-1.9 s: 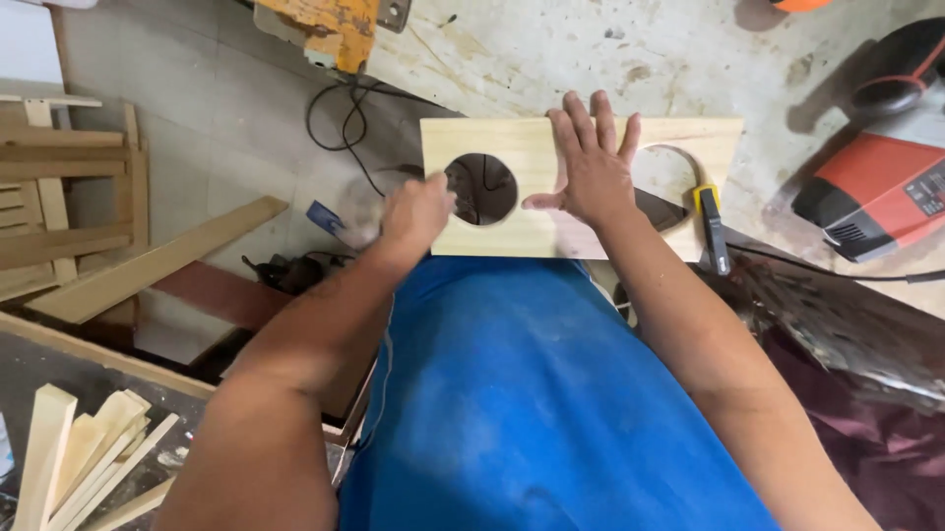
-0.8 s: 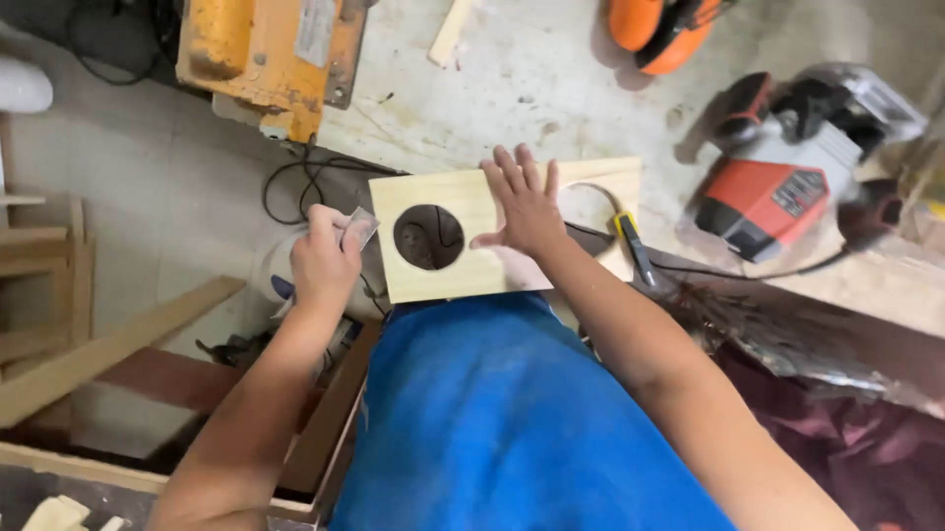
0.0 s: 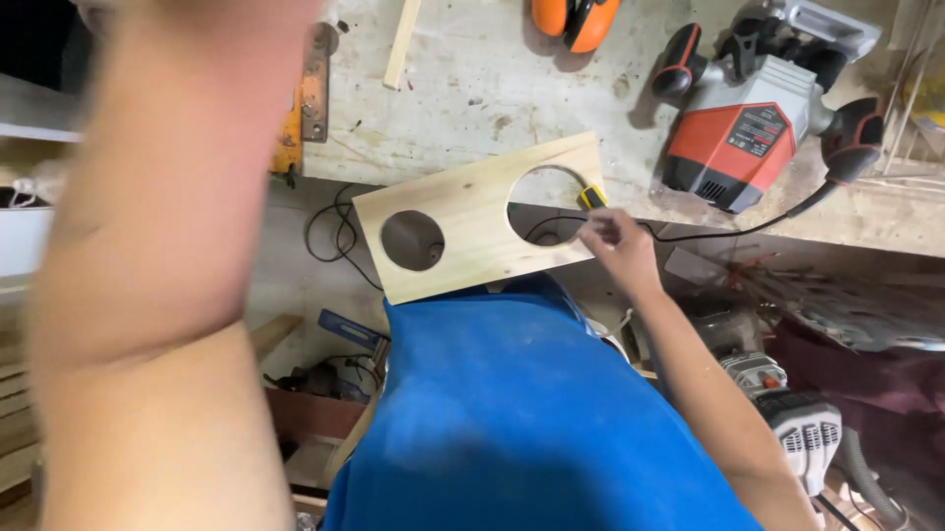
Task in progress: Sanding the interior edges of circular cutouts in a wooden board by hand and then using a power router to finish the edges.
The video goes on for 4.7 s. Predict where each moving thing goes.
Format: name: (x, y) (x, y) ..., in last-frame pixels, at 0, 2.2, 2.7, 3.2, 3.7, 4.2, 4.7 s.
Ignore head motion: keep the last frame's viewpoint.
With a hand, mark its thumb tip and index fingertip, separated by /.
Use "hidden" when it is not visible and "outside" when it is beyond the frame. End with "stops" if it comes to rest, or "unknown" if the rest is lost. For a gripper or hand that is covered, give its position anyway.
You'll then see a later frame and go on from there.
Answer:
orange and grey power router: (753, 118) (753, 118) (753, 118) (753, 118) (753, 118) (760, 128) (743, 266)

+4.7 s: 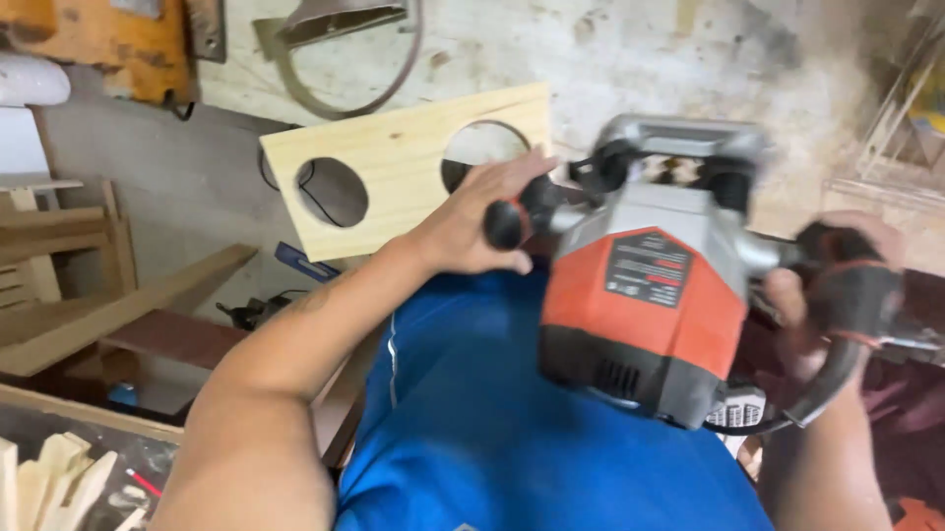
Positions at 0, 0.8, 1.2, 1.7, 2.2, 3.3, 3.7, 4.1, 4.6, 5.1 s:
orange and grey power router: (657, 265) (325, 222) (301, 223) (316, 224) (319, 220) (321, 229) (322, 229) (327, 240) (322, 256) (299, 267)
left hand: (528, 270)/(548, 163) (232, 221)/(225, 232) (230, 206)/(221, 218) (251, 207)/(239, 216) (257, 203)/(247, 211) (263, 209)/(252, 214) (265, 209)/(256, 216) (270, 220)/(259, 227) (268, 234)/(255, 239) (249, 244)/(236, 249)
right hand: (766, 271)/(824, 224) (373, 167)/(392, 165) (350, 192)/(354, 156) (364, 186)/(377, 162) (374, 179)/(384, 158) (369, 178)/(381, 163) (364, 183)/(380, 169) (376, 190)/(389, 178) (364, 207)/(381, 198) (336, 217)/(355, 207)

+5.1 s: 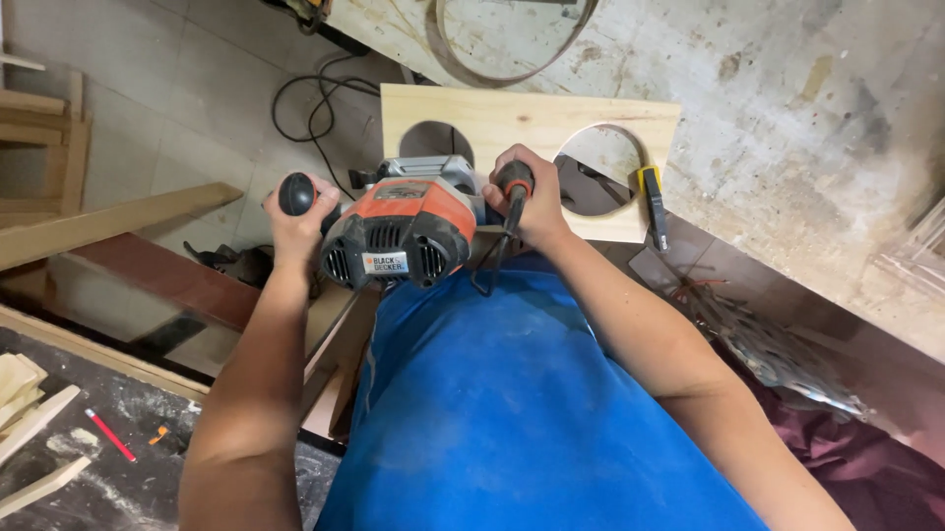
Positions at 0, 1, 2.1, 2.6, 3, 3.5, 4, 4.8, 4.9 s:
orange and grey power router: (403, 226) (374, 185) (416, 126) (451, 128) (469, 152) (465, 193) (446, 218) (383, 197) (384, 202)
left hand: (345, 189)/(330, 191) (306, 158)/(291, 159) (322, 91)/(307, 100) (357, 88)/(341, 97) (382, 113)/(366, 115) (387, 147)/(373, 151) (375, 167)/(360, 169) (309, 143)/(291, 145) (304, 139)/(287, 140)
right hand: (481, 184)/(497, 180) (441, 133)/(457, 124) (494, 77)/(504, 66) (528, 80)/(542, 72) (551, 108)/(562, 103) (541, 157)/(559, 153) (519, 192)/(537, 190) (463, 167)/(481, 159) (473, 165)/(492, 155)

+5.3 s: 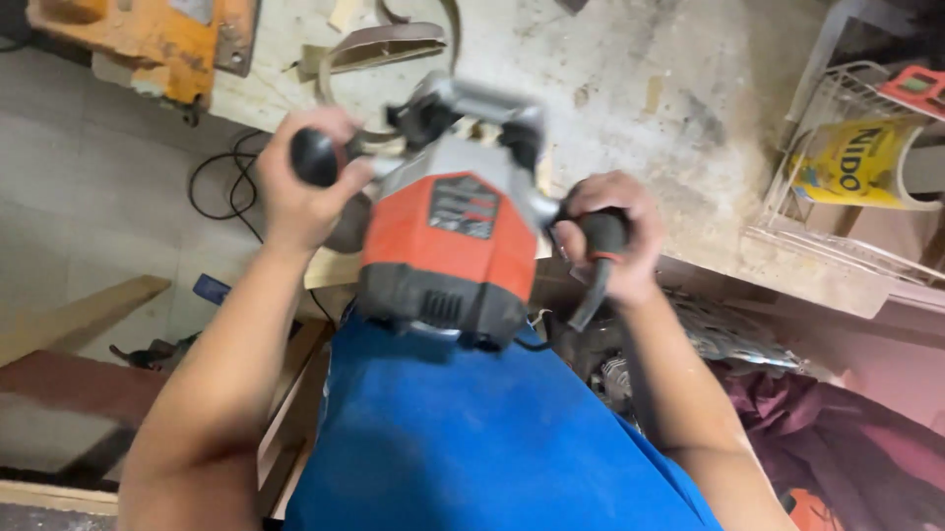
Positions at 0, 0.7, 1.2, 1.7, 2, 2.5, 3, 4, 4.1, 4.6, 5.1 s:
orange and grey power router: (455, 229) (690, 149) (675, 152) (667, 151) stops
left hand: (371, 156)/(341, 140) (648, 104)/(660, 59) (623, 124)/(637, 68) (378, 226)/(348, 212) (338, 256)/(304, 245) (317, 255)/(302, 248) (303, 252)/(284, 238) (369, 282)/(350, 261) (369, 282)/(351, 261) (449, 259)/(447, 219) (451, 232)/(449, 197)
right hand: (563, 222)/(586, 210) (761, 183)/(778, 182) (734, 195)/(746, 195) (709, 251)/(703, 225) (447, 286)/(437, 265) (357, 302)/(339, 253) (373, 285)/(359, 247) (552, 275)/(550, 271) (553, 270)/(555, 267) (561, 265)/(562, 259) (544, 287)/(546, 276)

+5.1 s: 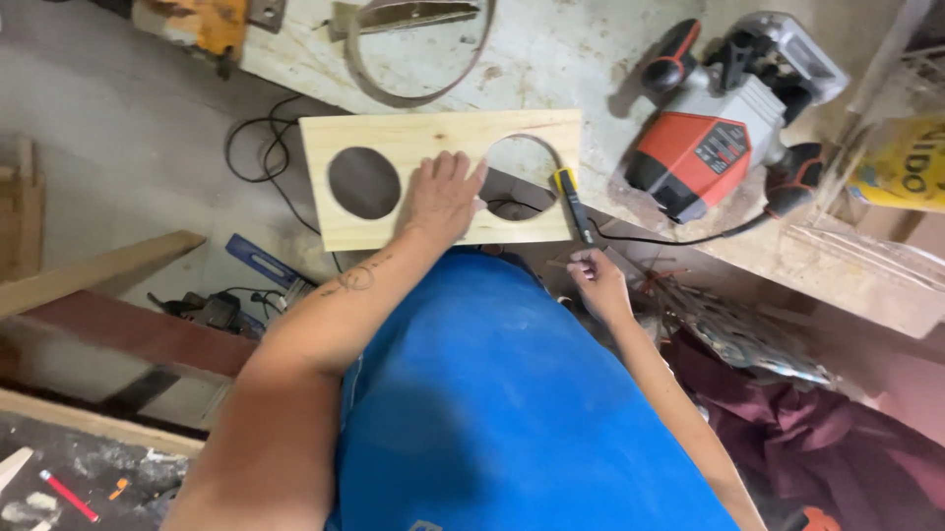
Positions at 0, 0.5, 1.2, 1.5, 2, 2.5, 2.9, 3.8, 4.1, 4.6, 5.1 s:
curled strip of sandpaper: (416, 27) (416, 27) (416, 27) (416, 27) (416, 27) (428, 68) (291, 239) (252, 337) (299, 293) (320, 306) (345, 312)
left hand: (480, 203)/(481, 167) (353, 214)/(317, 179) (353, 225)/(338, 226) (360, 238)/(323, 213) (386, 78)/(344, 56) (369, 114)/(371, 110) (220, 238)/(239, 213) (268, 349)/(261, 315) (296, 303)/(303, 268) (376, 257)/(376, 217) (398, 245)/(385, 212)
right hand: (570, 268)/(573, 257) (532, 263)/(538, 254) (498, 255)/(505, 225) (498, 247)/(506, 225) (505, 238)/(509, 229) (546, 172)/(575, 136) (355, 206)/(345, 104) (226, 334)/(227, 306) (300, 268)/(305, 247) (383, 138)/(385, 84) (385, 129)/(386, 79)

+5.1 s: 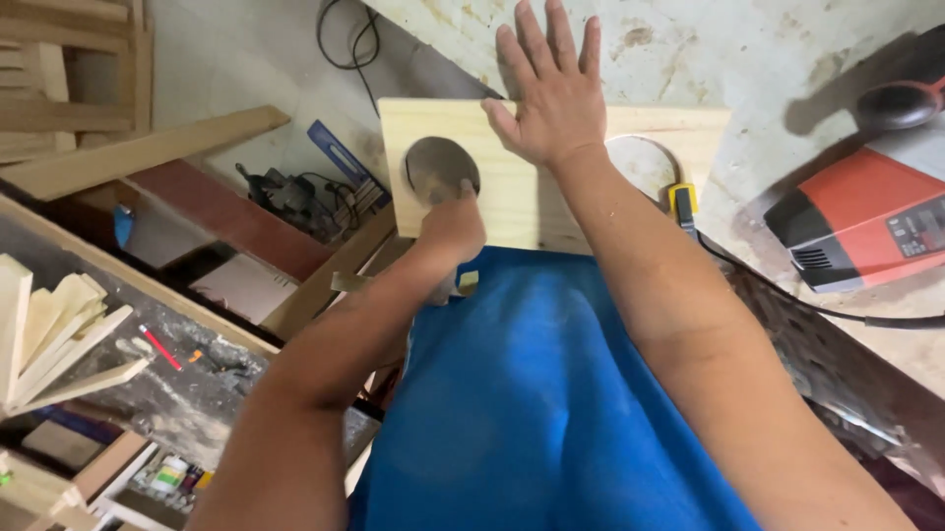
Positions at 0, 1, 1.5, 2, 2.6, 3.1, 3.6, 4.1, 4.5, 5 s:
curled strip of sandpaper: (399, 283) (378, 245) (374, 224) (395, 261) (433, 292) (384, 273) (391, 292) (341, 287) (430, 240) (425, 237)
left hand: (468, 225)/(463, 179) (456, 224)/(463, 188) (466, 224)/(464, 184) (456, 231)/(463, 193) (455, 234)/(455, 214) (467, 240)/(457, 198) (464, 233)/(465, 188) (459, 235)/(463, 193) (474, 227)/(473, 194) (454, 234)/(466, 226)

